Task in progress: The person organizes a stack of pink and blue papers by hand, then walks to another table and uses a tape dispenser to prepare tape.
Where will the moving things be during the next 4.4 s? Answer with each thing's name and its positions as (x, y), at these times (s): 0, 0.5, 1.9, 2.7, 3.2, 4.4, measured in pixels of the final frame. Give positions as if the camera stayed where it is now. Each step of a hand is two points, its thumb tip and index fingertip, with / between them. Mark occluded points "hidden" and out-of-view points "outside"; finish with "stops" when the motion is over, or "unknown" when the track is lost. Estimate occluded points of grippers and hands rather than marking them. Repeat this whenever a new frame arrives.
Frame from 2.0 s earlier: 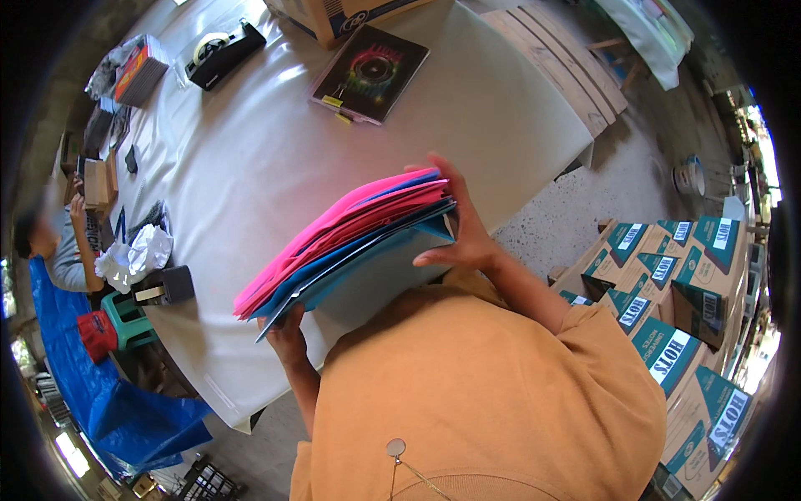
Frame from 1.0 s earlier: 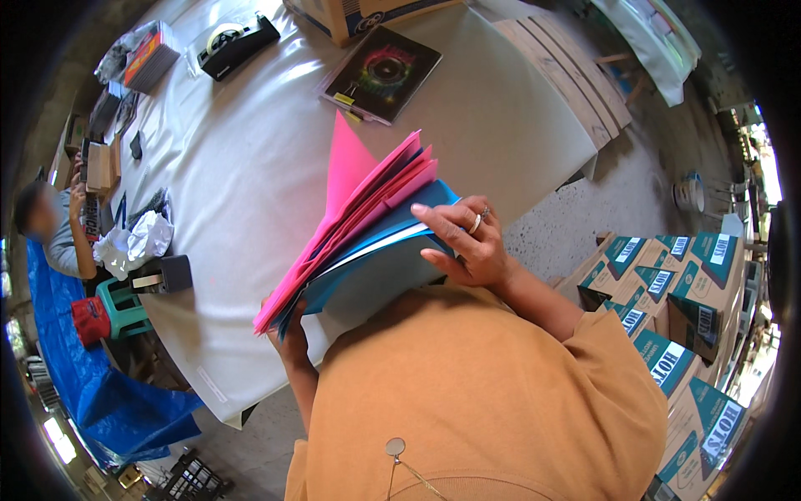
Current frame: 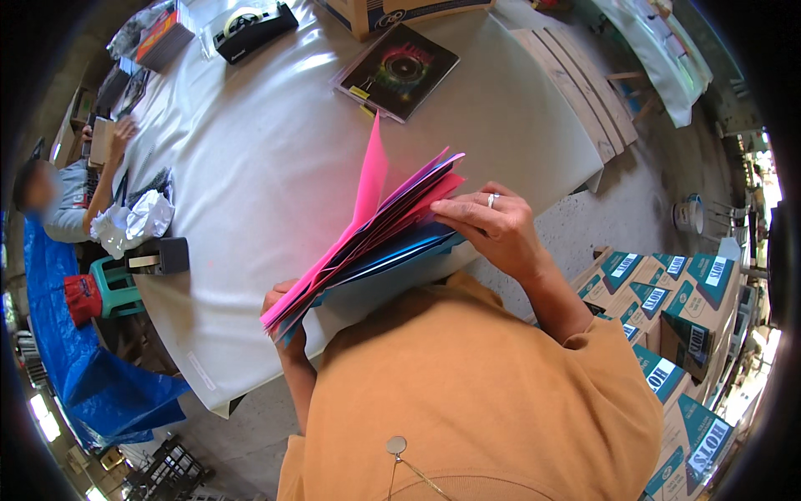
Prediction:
stack of pink and blue papers: (368, 235) (372, 236) (378, 260) (377, 271) (361, 280) (341, 277)
left hand: (301, 292)/(296, 296) (304, 290)/(293, 293) (322, 311)/(296, 297) (325, 307)/(304, 297) (330, 313)/(292, 287) (289, 284)/(285, 273)
right hand: (447, 216)/(435, 207) (458, 225)/(443, 219) (432, 251)/(419, 194) (451, 253)/(432, 200) (401, 266)/(362, 231) (439, 186)/(437, 185)

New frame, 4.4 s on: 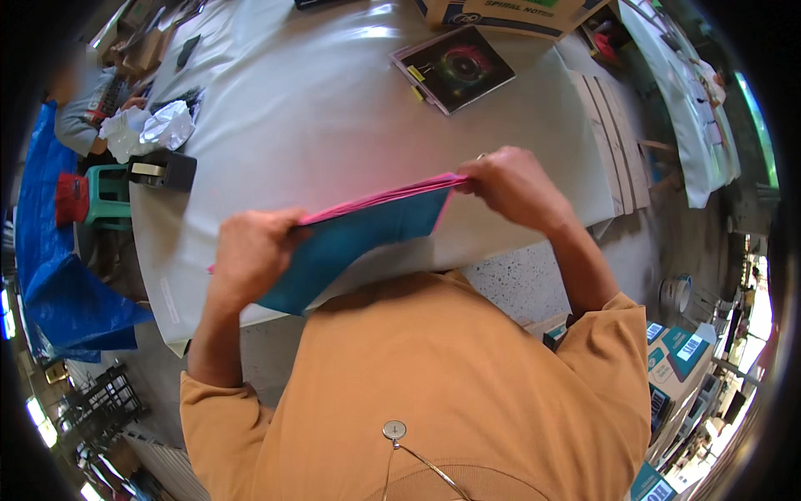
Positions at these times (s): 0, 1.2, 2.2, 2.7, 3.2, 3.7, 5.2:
stack of pink and blue papers: (354, 235) (369, 230) (372, 223) (532, 267) (604, 286) (658, 246) (617, 28)
left hand: (298, 227)/(297, 215) (323, 253)/(324, 240) (322, 244)/(327, 237) (503, 257)/(485, 246) (587, 263)/(575, 257) (650, 227)/(640, 221) (611, 27)/(597, 28)
right hand: (473, 179)/(471, 177) (416, 218)/(417, 194) (429, 185)/(450, 153) (577, 275)/(567, 263) (620, 315)/(615, 305) (671, 269)/(663, 262) (637, 38)/(628, 38)

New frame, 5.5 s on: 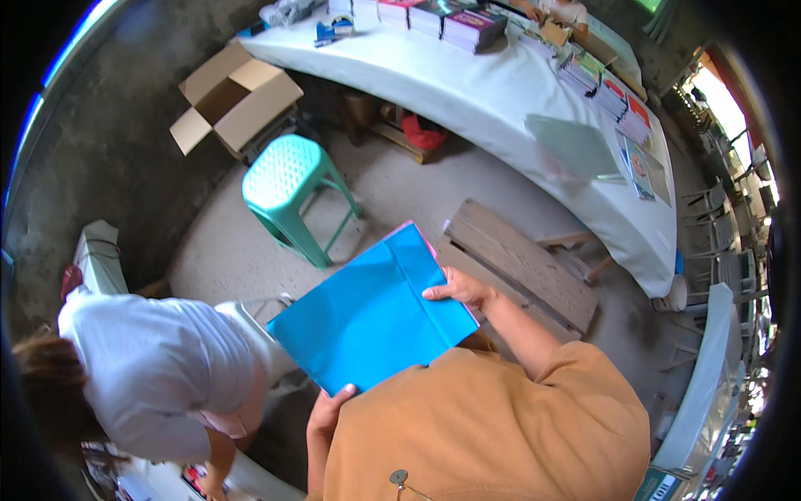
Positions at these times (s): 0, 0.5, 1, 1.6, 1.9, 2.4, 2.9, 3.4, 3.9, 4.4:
stack of pink and blue papers: (373, 311) (374, 168) (391, 75) outside outside outside outside outside outside hidden
left hand: (350, 386)/(347, 370) (344, 211)/(342, 213) (346, 78)/(345, 89) outside/(326, 5) outside outside outside outside outside (316, 44)/(325, 32)
right hand: (425, 297)/(410, 277) (426, 165)/(420, 166) (427, 89)/(423, 91) (375, 8)/(379, 11) outside outside outside (431, 1)/(437, 2) outside (361, 43)/(361, 37)

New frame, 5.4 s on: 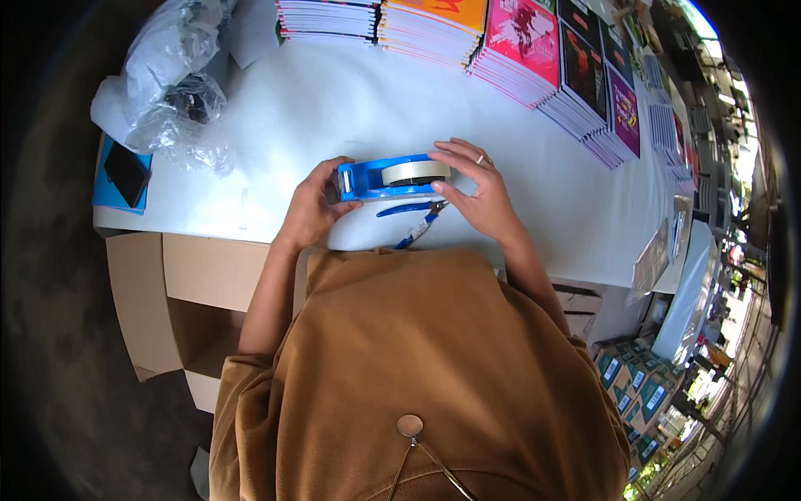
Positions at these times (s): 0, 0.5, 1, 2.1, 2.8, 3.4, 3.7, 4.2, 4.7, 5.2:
blue tape dispenser: (392, 179) (389, 172) (390, 173) (380, 163) (377, 163) (377, 163) (377, 163) (377, 163) (377, 169) (379, 171)
roll of clear tape: (414, 173) (413, 172) (413, 172) (411, 174) (412, 177) (411, 179) (414, 178) (408, 178) (394, 182) (395, 164)
left hand: (354, 204)/(348, 164) (325, 183)/(321, 151) (379, 209)/(371, 187) (382, 198)/(376, 178) (417, 188)/(395, 175) (414, 192)/(391, 182) (388, 186)/(382, 179) (395, 205)/(391, 199) (369, 210)/(368, 222) (255, 184)/(263, 188)
right hand: (440, 185)/(434, 157) (426, 188)/(423, 159) (433, 180)/(431, 152) (419, 196)/(416, 169) (403, 196)/(405, 173) (399, 198)/(400, 177) (396, 201)/(400, 175) (391, 199)/(394, 176) (378, 199)/(377, 159) (398, 186)/(396, 137)

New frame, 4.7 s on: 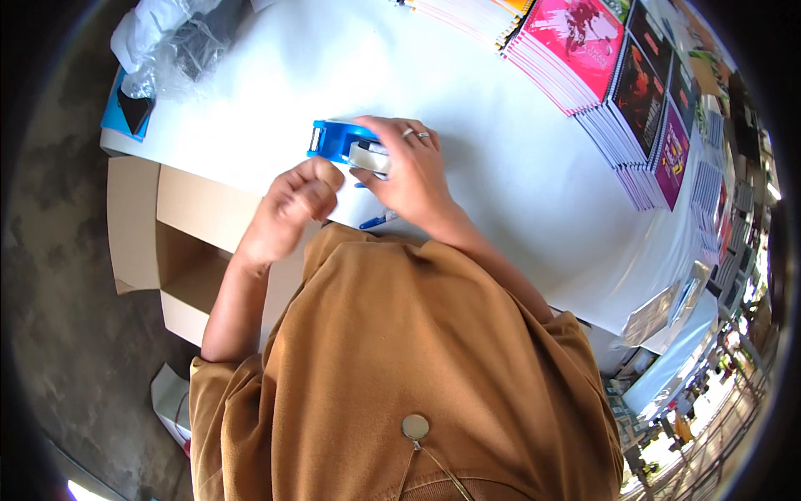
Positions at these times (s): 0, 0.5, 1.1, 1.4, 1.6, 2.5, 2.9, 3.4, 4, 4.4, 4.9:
blue tape dispenser: (353, 142) (361, 142) (362, 133) (361, 133) (360, 134) (365, 133) (370, 133) (369, 133) (359, 103) (296, 68) (291, 51)
roll of clear tape: (374, 158) (385, 137) (385, 130) (386, 130) (385, 131) (388, 131) (393, 132) (394, 129) (382, 90) (293, 45) (295, 23)
left hand: (329, 185)/(330, 197) (241, 132)/(248, 136) (329, 142)/(329, 133) (287, 126)/(294, 125) (282, 128)/(291, 129) (287, 134)/(281, 136) (240, 118)/(242, 118) (155, 67)/(167, 55) (179, 143)/(194, 134) (334, 126)/(276, 90) (411, 224)/(411, 166)
right hand: (359, 171)/(364, 127) (386, 161)/(396, 107) (386, 153)/(399, 101) (384, 153)/(400, 99) (382, 154)/(398, 100) (385, 156)/(403, 101) (391, 154)/(411, 102) (392, 154)/(411, 99) (385, 115)/(402, 49) (334, 60)/(360, 1) (425, 250)/(467, 232)

